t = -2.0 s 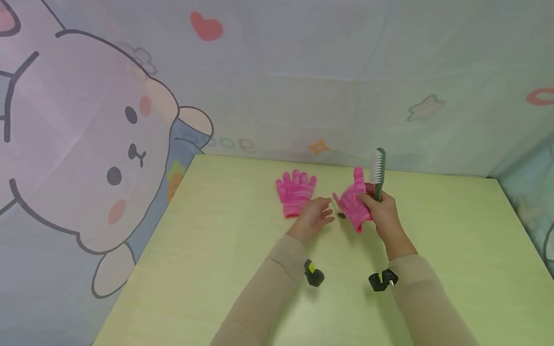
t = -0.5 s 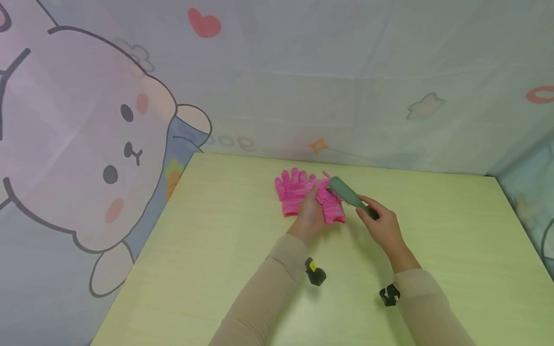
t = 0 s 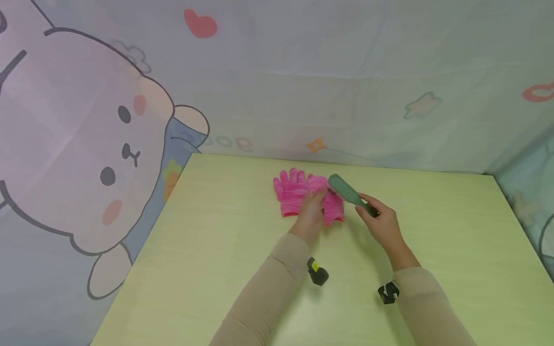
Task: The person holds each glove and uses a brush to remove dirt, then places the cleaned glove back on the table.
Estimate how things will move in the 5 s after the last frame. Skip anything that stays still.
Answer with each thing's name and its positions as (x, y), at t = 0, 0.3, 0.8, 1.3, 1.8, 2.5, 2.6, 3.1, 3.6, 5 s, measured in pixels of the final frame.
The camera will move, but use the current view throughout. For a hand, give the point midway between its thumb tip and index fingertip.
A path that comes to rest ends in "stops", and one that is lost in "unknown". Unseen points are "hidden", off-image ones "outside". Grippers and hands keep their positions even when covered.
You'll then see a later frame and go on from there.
green brush with white bristles: (352, 195) (354, 193) (357, 190) (360, 186) (356, 187) (360, 187) (357, 188) (354, 190) (352, 193) (355, 190)

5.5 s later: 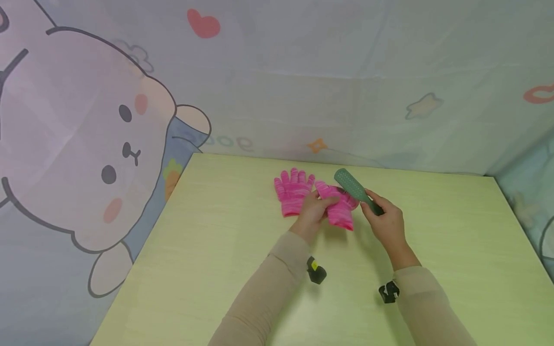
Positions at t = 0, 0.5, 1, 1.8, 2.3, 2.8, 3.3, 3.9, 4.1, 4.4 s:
green brush with white bristles: (358, 191) (353, 197) (359, 193) (360, 195) (363, 195) (368, 198) (368, 201) (370, 205) stops
left hand: (331, 193) (329, 192) (331, 195) (325, 192) (324, 189) (325, 189) (328, 189) (327, 189) (326, 189) (320, 188)
right hand: (357, 195) (354, 200) (358, 198) (359, 200) (362, 199) (366, 201) (367, 204) (369, 207) stops

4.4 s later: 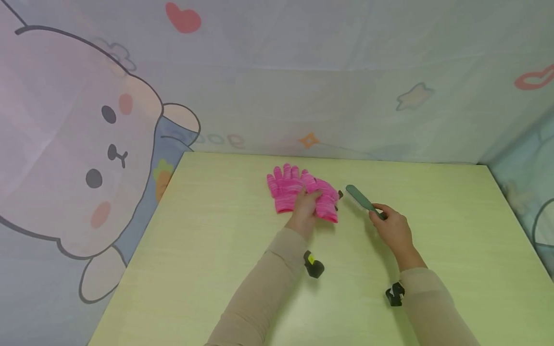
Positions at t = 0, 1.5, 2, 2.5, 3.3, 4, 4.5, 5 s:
pink knit glove: (325, 198) (366, 195) (364, 197) (365, 198) (363, 196) stops
green brush with white bristles: (365, 202) (385, 175) (383, 185) (395, 187) (387, 173) (379, 176) (402, 183) (403, 194)
left hand: (312, 186) (341, 179) unknown
right hand: (364, 205) (375, 183) (375, 195) (373, 194) (365, 183) (366, 188) (397, 190) (395, 199)

